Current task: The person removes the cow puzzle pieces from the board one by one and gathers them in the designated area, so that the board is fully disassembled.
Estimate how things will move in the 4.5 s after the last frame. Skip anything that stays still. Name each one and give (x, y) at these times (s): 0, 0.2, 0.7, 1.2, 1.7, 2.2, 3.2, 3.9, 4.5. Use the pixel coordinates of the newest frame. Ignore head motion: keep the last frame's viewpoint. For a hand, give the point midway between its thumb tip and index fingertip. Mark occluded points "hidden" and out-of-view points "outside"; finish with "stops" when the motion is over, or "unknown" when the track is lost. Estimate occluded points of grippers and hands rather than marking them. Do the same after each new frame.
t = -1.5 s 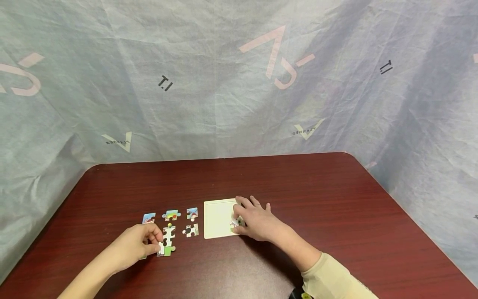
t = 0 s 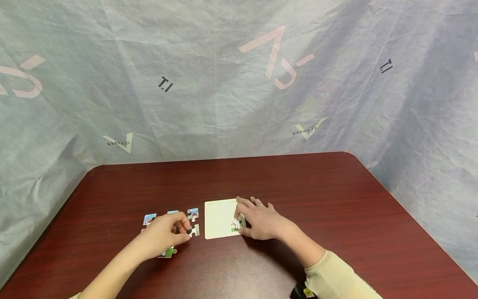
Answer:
white and green cow puzzle piece: (237, 224) (237, 224) (237, 224) (237, 224) (237, 224) (236, 224) (235, 221) (219, 221) (197, 229)
left hand: (192, 235) (201, 234) (219, 229) (232, 227) (238, 227) (236, 227) (235, 220) (219, 218) (196, 227)

